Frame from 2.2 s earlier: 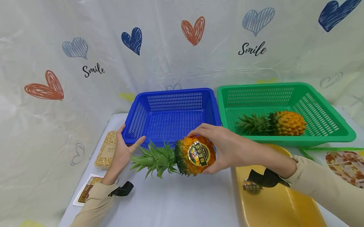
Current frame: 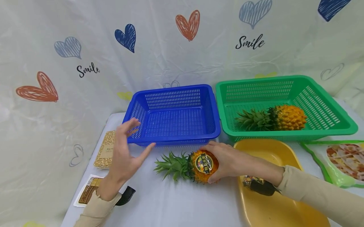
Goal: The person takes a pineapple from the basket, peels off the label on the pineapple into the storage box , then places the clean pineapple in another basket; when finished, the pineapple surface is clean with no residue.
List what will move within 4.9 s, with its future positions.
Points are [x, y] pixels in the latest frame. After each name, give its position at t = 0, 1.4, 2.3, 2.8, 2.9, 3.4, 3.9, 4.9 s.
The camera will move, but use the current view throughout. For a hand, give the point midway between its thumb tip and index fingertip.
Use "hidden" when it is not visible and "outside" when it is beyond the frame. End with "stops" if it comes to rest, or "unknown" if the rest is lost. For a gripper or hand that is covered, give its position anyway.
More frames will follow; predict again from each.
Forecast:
round black and gold fruit label: [204, 163] [204, 163] [204, 162] [204, 162] [205, 163] [212, 167] [255, 157] [269, 173]
left hand: [151, 131] [190, 167] [190, 167] [190, 167] [190, 167] [190, 167] [190, 169] [189, 165]
right hand: [207, 168] [214, 161] [204, 162] [204, 165] [205, 165] [215, 165] [264, 155] [273, 171]

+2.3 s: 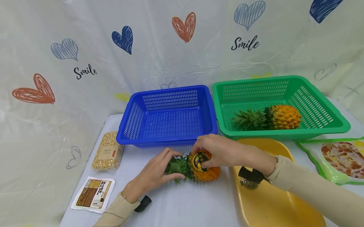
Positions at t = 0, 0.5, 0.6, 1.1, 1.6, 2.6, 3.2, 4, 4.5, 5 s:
small orange pineapple with green crown: [193, 169] [194, 170] [194, 170] [195, 167] [196, 167] [194, 161] stops
round black and gold fruit label: [200, 161] [201, 161] [201, 161] [209, 164] [251, 155] [265, 171] stops
right hand: [202, 162] [202, 164] [202, 164] [212, 164] [260, 154] [270, 170] [272, 169] [269, 163] [264, 165] [228, 159]

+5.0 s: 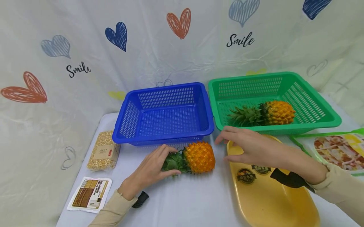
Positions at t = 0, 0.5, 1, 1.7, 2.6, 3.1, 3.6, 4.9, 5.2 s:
small orange pineapple with green crown: [191, 159] [192, 161] [191, 163] [191, 165] [192, 165] [217, 142] [262, 99] [266, 85] [261, 87]
left hand: [184, 163] [184, 164] [184, 166] [184, 167] [183, 167] [166, 148] [212, 155] [233, 119] [233, 119]
right hand: [225, 155] [201, 159] [199, 163] [199, 166] [201, 168] [228, 149] [272, 105] [275, 88] [270, 90]

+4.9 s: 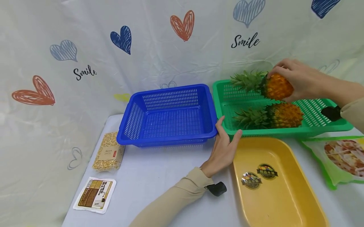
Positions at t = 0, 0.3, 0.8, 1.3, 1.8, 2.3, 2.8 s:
small orange pineapple with green crown: [272, 86] [267, 89] [268, 90] [267, 96] stops
right hand: [282, 90] [277, 92] [277, 93] [276, 99] [275, 100] [277, 99] [264, 82]

